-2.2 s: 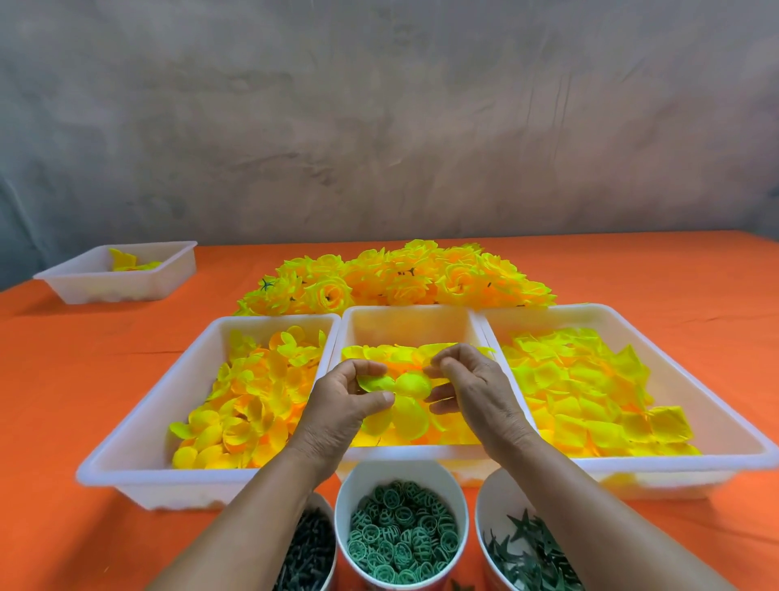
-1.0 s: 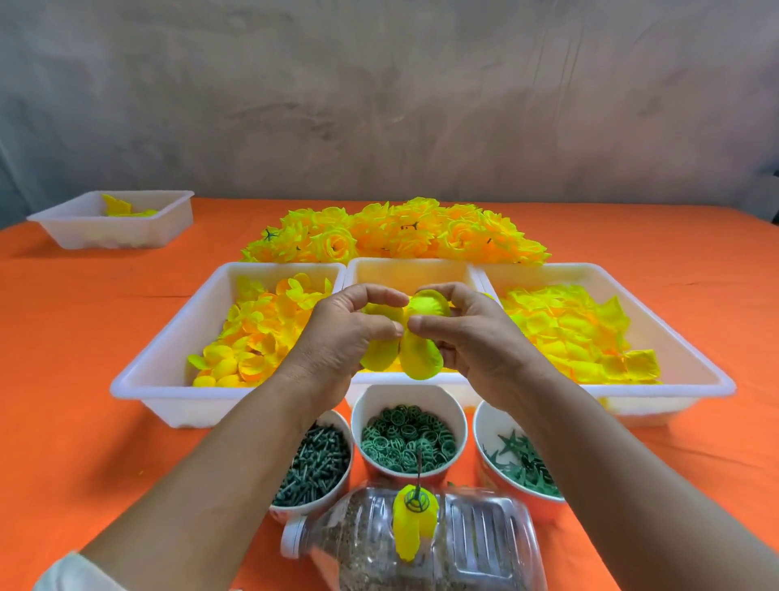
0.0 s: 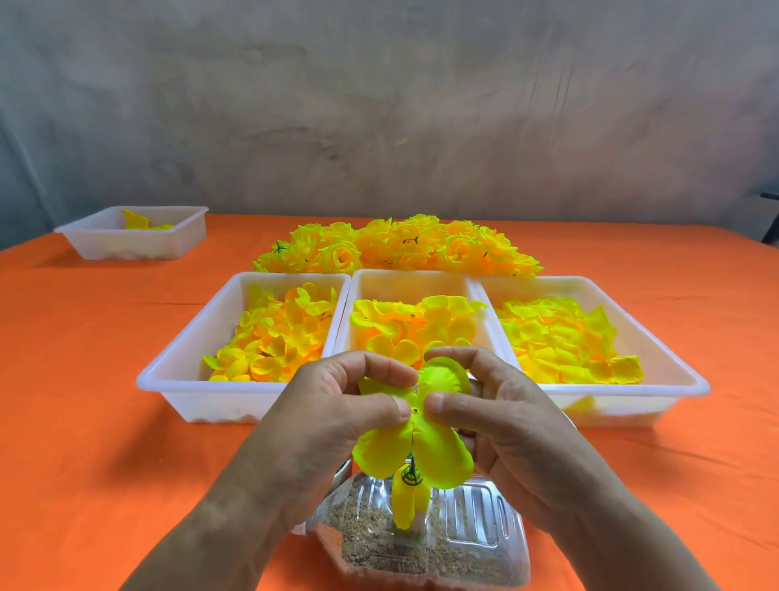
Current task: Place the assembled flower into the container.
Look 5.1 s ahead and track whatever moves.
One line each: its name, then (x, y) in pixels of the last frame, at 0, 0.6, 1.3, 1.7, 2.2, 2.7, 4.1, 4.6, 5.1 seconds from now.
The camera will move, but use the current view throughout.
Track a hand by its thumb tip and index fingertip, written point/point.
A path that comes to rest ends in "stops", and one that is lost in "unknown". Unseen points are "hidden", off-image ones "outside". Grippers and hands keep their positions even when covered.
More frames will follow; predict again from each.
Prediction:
yellow rounded four-lobed petal piece: (415, 418) (412, 422) (413, 424) (413, 426) (413, 428) (413, 456) (414, 487) (422, 483) hidden
left hand: (414, 415)/(425, 381) (412, 425)/(423, 384) (415, 434)/(426, 388) (414, 436)/(427, 390) (412, 436)/(424, 385) (420, 470)/(423, 426) (427, 465)/(425, 393) (453, 485)/(452, 480) unknown
right hand: (423, 411)/(415, 357) (421, 418)/(415, 364) (420, 419)/(417, 372) (424, 421)/(421, 381) (421, 423)/(422, 383) (421, 449)/(417, 404) (457, 407)/(464, 396) (469, 328)/(467, 330) unknown

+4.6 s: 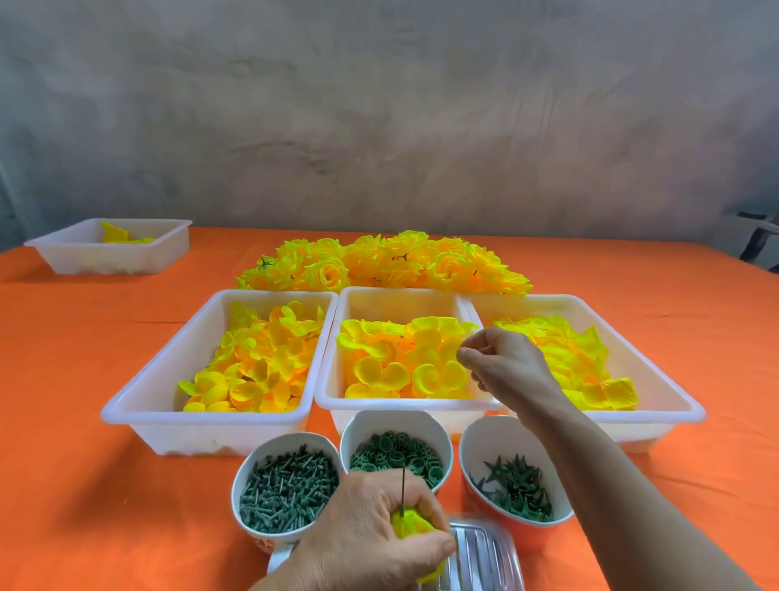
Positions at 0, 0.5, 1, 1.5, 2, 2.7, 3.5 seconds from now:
yellow rounded four-lobed petal piece: hidden hidden hidden hidden hidden (418, 395) (393, 447)

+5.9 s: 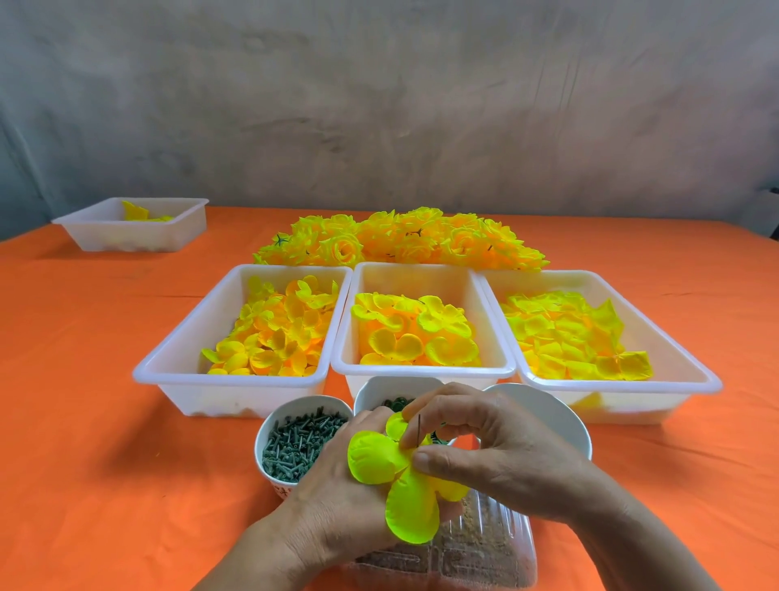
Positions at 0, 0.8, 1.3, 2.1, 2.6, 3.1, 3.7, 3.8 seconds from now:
yellow rounded four-lobed petal piece: (408, 469) (413, 479) (421, 487) (426, 487) (427, 485) (422, 489) stops
left hand: (440, 512)/(423, 467) (374, 556)/(400, 408) (425, 464)/(416, 438) (433, 469)/(422, 455) (458, 477)/(428, 447) (441, 476)/(452, 440) (454, 471)/(457, 454) (456, 465)/(450, 463)
right hand: (409, 460)/(396, 440) (416, 498)/(401, 463) (420, 496)/(396, 450) (486, 439)/(446, 425) (446, 460)/(443, 416) (439, 461)/(440, 416) (447, 459)/(439, 415) (453, 461)/(439, 416)

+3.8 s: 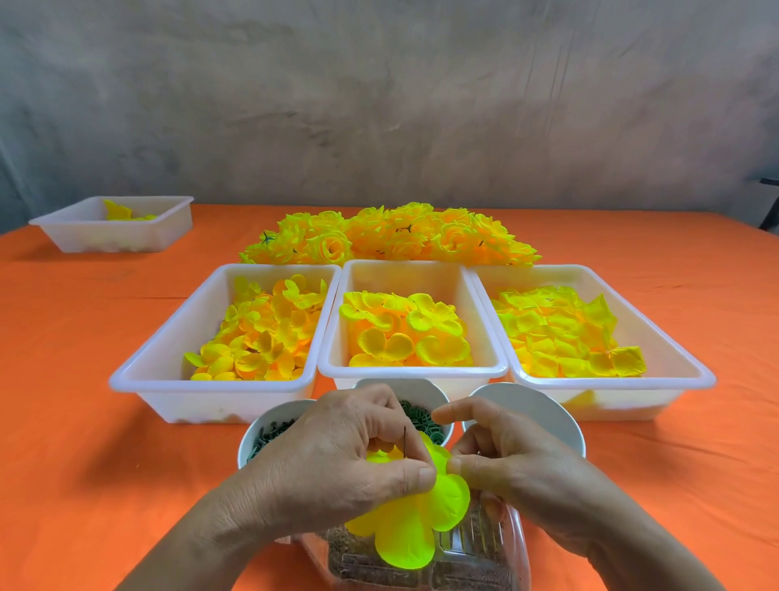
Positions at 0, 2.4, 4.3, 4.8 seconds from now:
yellow rounded four-lobed petal piece: (410, 502) (397, 488) hidden (409, 483)
left hand: (445, 474)/(439, 472) (502, 561)/(493, 478) unknown
right hand: (443, 467)/(428, 421) (401, 515)/(388, 460) unknown

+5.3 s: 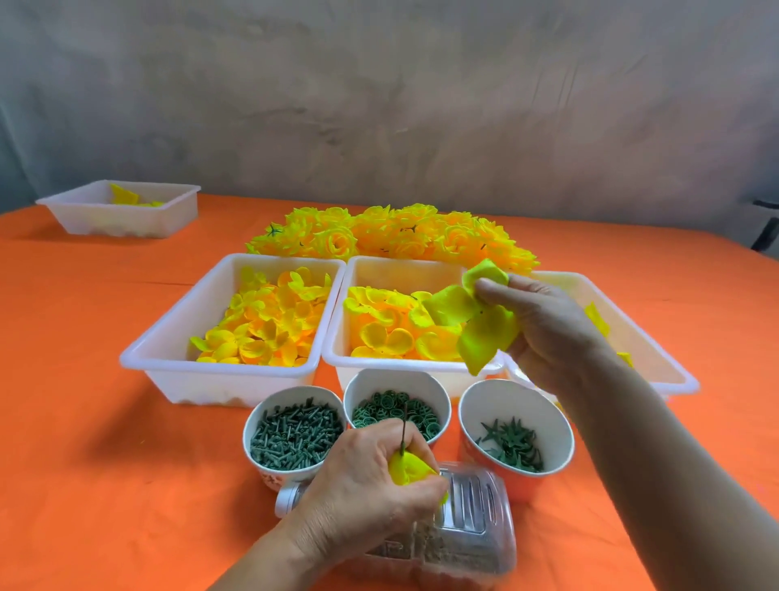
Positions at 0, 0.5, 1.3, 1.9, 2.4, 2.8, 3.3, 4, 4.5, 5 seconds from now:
yellow rounded four-lobed petal piece: (410, 470) (413, 485) (427, 506) stops
yellow square-lobed petal piece: (475, 313) (454, 360) (409, 364) (411, 364) (408, 403) (410, 400) (410, 402) (414, 407) stops
left hand: (444, 484)/(432, 472) (468, 497)/(444, 458) (403, 336)/(421, 347) (411, 374)/(424, 347) (400, 402)/(412, 378) (402, 398)/(415, 372) (403, 401)/(418, 372) (412, 417)/(422, 379) (407, 415)/(420, 373) (404, 411)/(423, 374)
right hand: (474, 286)/(463, 282) (452, 337)/(437, 328) (387, 395)/(383, 362) (419, 355)/(429, 316) (416, 395)/(413, 352) (412, 393)/(412, 352) (417, 398)/(414, 359) (416, 404)/(416, 362) (421, 403)/(420, 359) (418, 407)/(420, 349)

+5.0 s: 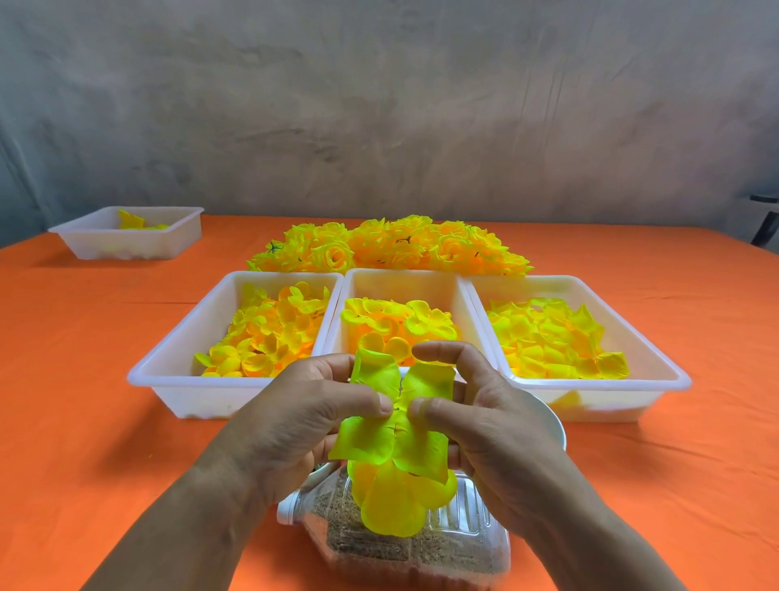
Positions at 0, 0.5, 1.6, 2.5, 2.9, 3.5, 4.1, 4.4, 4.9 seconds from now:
yellow square-lobed petal piece: (397, 413) (397, 420) (395, 464) (400, 480) (401, 481) (401, 479) (402, 479) (403, 480) (397, 468)
yellow square-lobed petal piece: hidden hidden hidden hidden hidden (517, 321) (536, 289) (544, 284) (466, 290)
left hand: (390, 414)/(408, 379) (387, 424)/(410, 390) (392, 461)/(385, 428) (421, 475)/(417, 466) (423, 474)/(419, 462) (423, 477)/(424, 463) (422, 480)/(420, 468) (423, 478)/(419, 466) (420, 410)/(416, 402)
right hand: (404, 411)/(404, 355) (400, 411)/(399, 360) (414, 454)/(414, 420) (467, 365)/(473, 358) (537, 316)/(535, 303) (525, 320)/(527, 317) (545, 293)/(550, 298) (562, 283)/(571, 279) (488, 277)/(494, 285)

